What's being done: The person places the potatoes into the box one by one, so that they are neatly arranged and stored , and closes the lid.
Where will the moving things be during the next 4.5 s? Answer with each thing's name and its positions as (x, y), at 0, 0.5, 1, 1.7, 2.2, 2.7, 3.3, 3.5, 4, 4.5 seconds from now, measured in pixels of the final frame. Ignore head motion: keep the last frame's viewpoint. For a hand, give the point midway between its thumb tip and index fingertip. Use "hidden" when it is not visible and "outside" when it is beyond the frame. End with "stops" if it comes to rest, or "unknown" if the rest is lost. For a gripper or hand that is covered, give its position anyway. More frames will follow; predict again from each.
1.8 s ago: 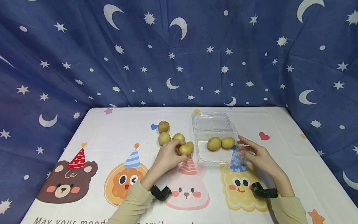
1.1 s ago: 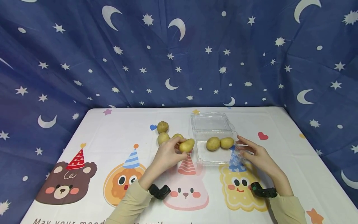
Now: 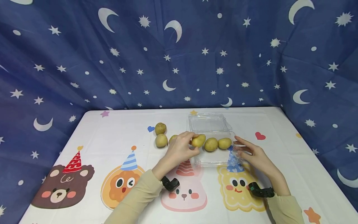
left hand: (196, 143) (200, 143) (200, 144) (200, 145) (200, 145) (200, 145) (197, 144) (196, 142) (185, 134) (172, 125)

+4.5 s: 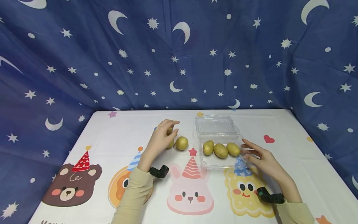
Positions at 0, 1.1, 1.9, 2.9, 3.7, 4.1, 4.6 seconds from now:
left hand: (178, 126) (164, 123) (167, 127) (165, 126) (164, 123) (166, 122) (169, 121)

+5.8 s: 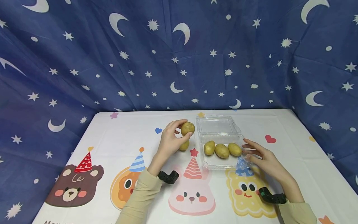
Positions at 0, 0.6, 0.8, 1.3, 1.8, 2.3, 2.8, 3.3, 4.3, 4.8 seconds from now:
brownish round potato: (187, 129) (198, 136) (201, 138) (209, 145) (219, 151) (225, 154) (231, 155) (234, 157) (238, 159) (238, 159)
left hand: (188, 127) (199, 134) (203, 136) (211, 143) (223, 149) (229, 152) (235, 154) (239, 156) (237, 155) (236, 154)

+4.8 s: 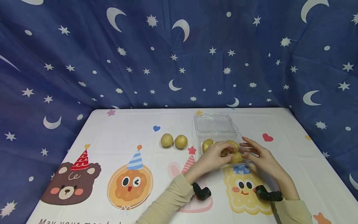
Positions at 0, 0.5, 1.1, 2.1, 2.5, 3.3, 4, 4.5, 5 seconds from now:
left hand: (234, 152) (234, 151) (228, 144) (199, 125) (187, 127) (169, 129) (166, 133) (168, 137) (169, 139)

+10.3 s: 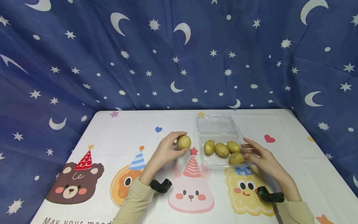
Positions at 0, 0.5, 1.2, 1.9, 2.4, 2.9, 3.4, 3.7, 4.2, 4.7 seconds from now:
pale round potato: (184, 142) (195, 145) (213, 150) (222, 156) stops
left hand: (186, 142) (197, 144) (216, 150) (225, 157) (225, 157) (222, 156) (221, 155) (221, 155) (222, 153) (222, 151)

